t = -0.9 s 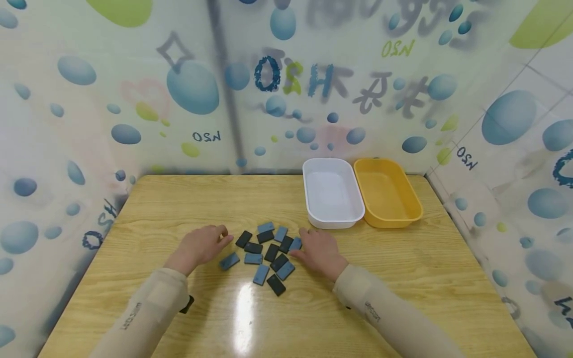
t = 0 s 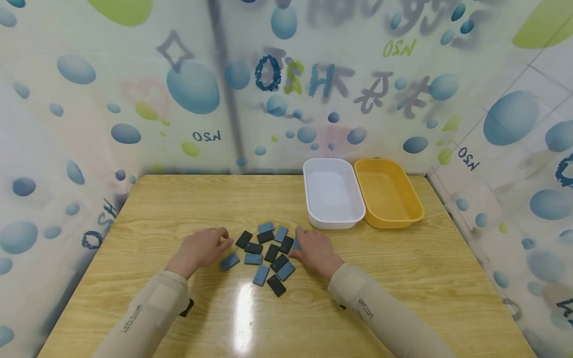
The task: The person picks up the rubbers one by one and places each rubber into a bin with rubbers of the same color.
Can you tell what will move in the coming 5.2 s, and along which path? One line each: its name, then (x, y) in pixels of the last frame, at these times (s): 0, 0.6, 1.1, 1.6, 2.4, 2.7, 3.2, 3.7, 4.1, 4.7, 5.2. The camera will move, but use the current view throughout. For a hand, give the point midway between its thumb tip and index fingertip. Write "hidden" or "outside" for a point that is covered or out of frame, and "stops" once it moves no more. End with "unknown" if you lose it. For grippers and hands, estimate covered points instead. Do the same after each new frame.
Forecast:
blue rubber: (295, 245) (297, 244) (299, 242) (302, 241) (313, 223) (325, 213) (350, 199) (372, 192) (377, 195) (373, 203) (371, 204)
left hand: (225, 242) (225, 242) (226, 241) (231, 240) (235, 238) (241, 236) (250, 232) (255, 231) (260, 231) (258, 233) (255, 234)
right hand: (290, 247) (296, 247) (296, 245) (298, 244) (309, 224) (321, 214) (346, 200) (367, 191) (372, 196) (369, 203) (367, 205)

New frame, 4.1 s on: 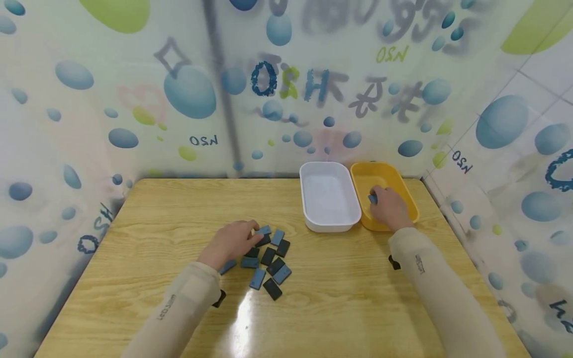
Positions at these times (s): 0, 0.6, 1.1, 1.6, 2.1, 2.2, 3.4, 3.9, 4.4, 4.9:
blue rubber: (372, 198) (368, 206) (367, 207) stops
left hand: (256, 234) (254, 236) (251, 237) (248, 238) (243, 239) (243, 238) (233, 241) (240, 241) stops
right hand: (368, 199) (365, 206) (363, 208) (363, 206) (363, 203) (363, 203) (329, 236) (323, 257) (324, 261) (325, 262)

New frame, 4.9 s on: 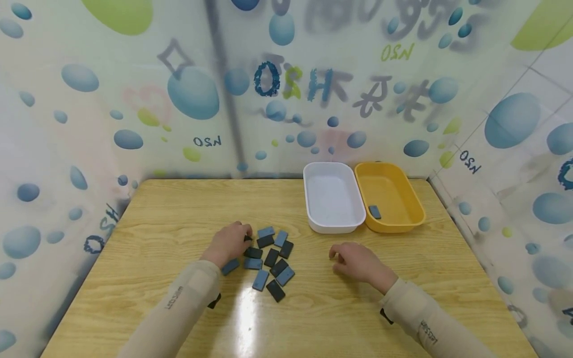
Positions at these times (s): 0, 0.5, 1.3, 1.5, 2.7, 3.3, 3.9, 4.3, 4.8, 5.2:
black rubber: (247, 239) (249, 237) (252, 230) (255, 229) (293, 205) (313, 203) (323, 203) hidden hidden hidden
left hand: (246, 240) (246, 241) (250, 232) (254, 231) (295, 205) (314, 199) (321, 201) stops
right hand: (328, 264) (328, 264) (329, 264) (330, 264) (333, 263) (336, 262) (339, 261) (342, 261) stops

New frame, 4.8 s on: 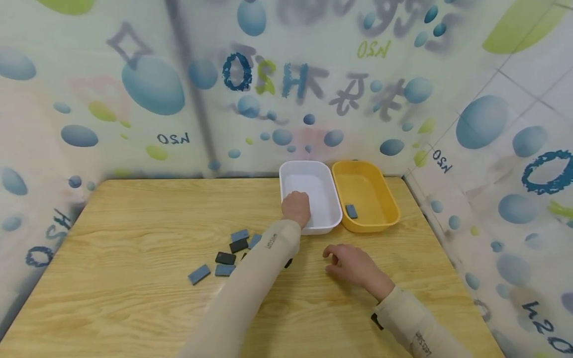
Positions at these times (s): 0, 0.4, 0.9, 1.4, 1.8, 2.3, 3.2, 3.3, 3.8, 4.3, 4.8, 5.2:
left hand: (299, 206) (301, 204) (292, 194) (272, 196) (245, 210) (226, 226) (214, 236) (213, 236) (206, 239) stops
right hand: (321, 264) (322, 265) (318, 263) (311, 264) (304, 266) (293, 267) (268, 256) (264, 254) (248, 241) (235, 239) stops

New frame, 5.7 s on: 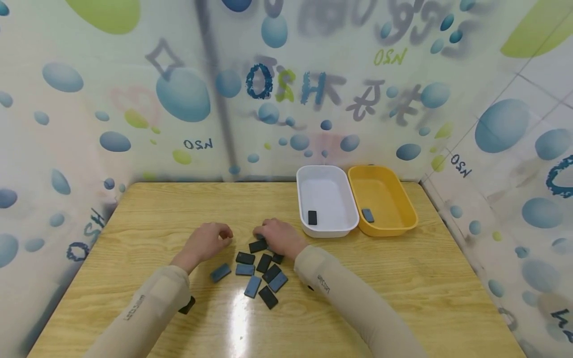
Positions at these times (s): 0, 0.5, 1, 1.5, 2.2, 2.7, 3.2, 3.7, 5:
blue rubber: (259, 237) (262, 234) (266, 241) (273, 252) (298, 258) (314, 257) (329, 254) (341, 244) (381, 205)
left hand: (227, 239) (229, 238) (230, 239) (231, 240) (239, 241) (248, 243) (258, 245) (267, 243) (269, 243)
right hand: (254, 235) (256, 233) (260, 242) (267, 252) (291, 257) (307, 258) (320, 256) (332, 246) (373, 205)

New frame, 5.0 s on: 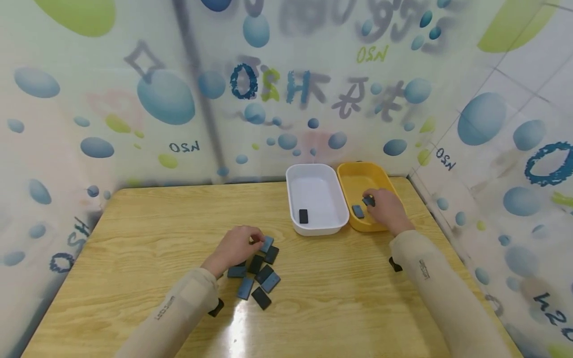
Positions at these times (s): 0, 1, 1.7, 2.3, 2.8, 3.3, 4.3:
right hand: (362, 202) (362, 208) (361, 206) (360, 203) (355, 214) (347, 236) (332, 260)

